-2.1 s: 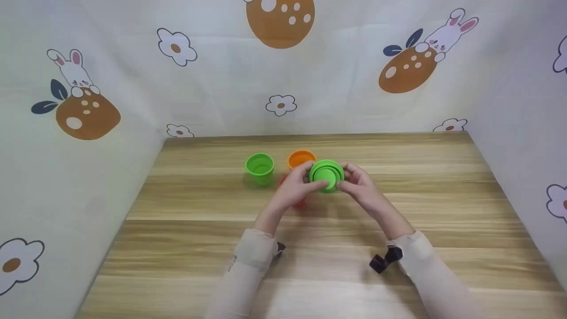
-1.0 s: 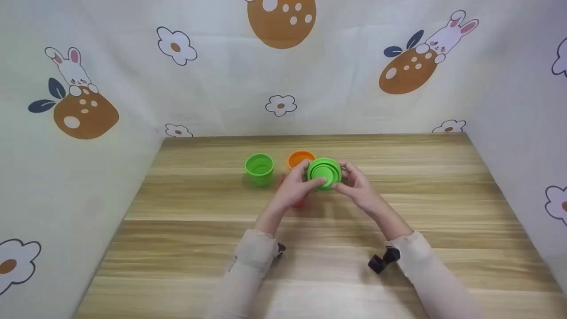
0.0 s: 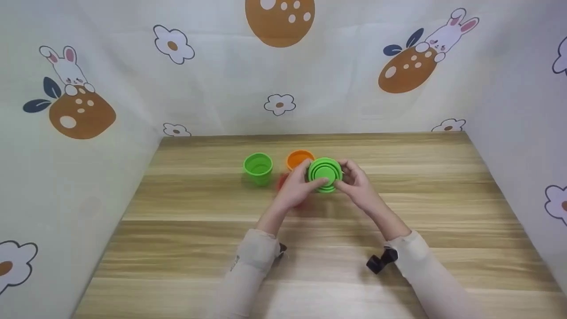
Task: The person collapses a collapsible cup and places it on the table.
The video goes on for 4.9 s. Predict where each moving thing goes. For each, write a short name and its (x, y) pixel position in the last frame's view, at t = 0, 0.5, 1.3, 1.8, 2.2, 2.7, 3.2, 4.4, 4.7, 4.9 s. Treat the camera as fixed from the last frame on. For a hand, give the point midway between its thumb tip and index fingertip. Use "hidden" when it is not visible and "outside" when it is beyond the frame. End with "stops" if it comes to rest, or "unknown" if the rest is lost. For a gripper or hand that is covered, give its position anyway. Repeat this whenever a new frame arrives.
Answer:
right hand: (329, 175) (330, 178) (333, 179) (333, 179) (334, 177) (337, 175) (334, 176) (340, 174) stops

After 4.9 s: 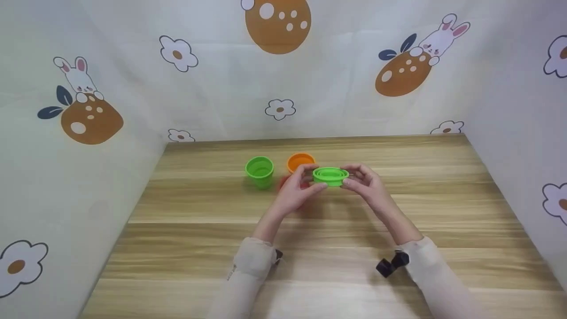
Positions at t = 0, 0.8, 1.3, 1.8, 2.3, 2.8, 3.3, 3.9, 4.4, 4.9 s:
green collapsible cup: (330, 176) (329, 175) (330, 173) (331, 167) (338, 164) (342, 161) (346, 160) (350, 160) (351, 162) (353, 165)
left hand: (319, 178) (318, 177) (317, 176) (317, 172) (323, 170) (327, 167) (331, 166) (336, 166) (337, 169) (339, 172)
right hand: (340, 177) (339, 177) (340, 176) (342, 171) (347, 166) (351, 164) (355, 163) (359, 163) stops

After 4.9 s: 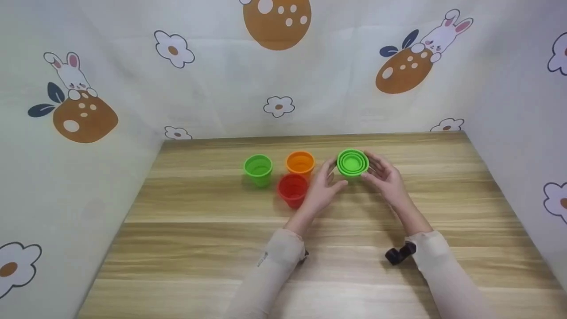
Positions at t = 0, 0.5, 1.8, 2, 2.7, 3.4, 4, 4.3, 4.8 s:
green collapsible cup: (353, 163) (352, 166) (351, 174) (351, 176) stops
left hand: (339, 170) (338, 173) (339, 180) (340, 182) (340, 183) (339, 178) (338, 172) (337, 168) (334, 162)
right hand: (360, 165) (360, 168) (358, 176) (358, 179) (358, 180) (358, 177) (358, 175) (359, 172) (353, 169)

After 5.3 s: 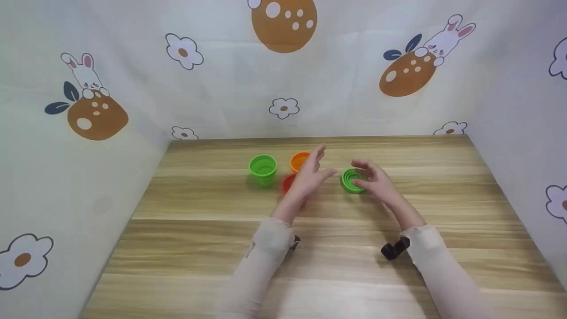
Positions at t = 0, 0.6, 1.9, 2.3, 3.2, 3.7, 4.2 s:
left hand: (327, 159) (311, 160) (291, 175) (287, 181) (288, 189) (289, 190) (294, 189)
right hand: (350, 174) (343, 178) (324, 186) (317, 189) (308, 193) (308, 194) (312, 189)

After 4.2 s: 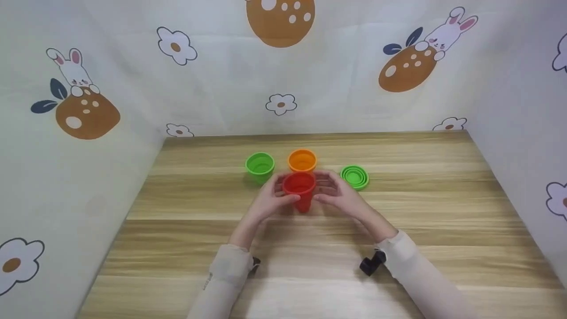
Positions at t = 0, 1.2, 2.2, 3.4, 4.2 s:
red collapsible cup: (300, 191) (308, 199) (316, 198) (317, 195) (316, 192)
left hand: (292, 187) (298, 187) (306, 189) stops
right hand: (310, 187) (311, 193) (318, 189) (319, 186) (322, 186)

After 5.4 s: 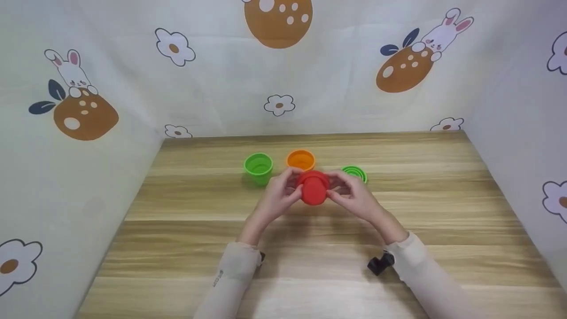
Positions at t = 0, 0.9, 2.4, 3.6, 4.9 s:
red collapsible cup: (314, 188) (318, 188) (321, 182) (322, 181) (324, 174)
left hand: (301, 184) (306, 185) (306, 182) (309, 175) (312, 170)
right hand: (319, 187) (320, 184) (325, 182) (326, 182) (331, 175)

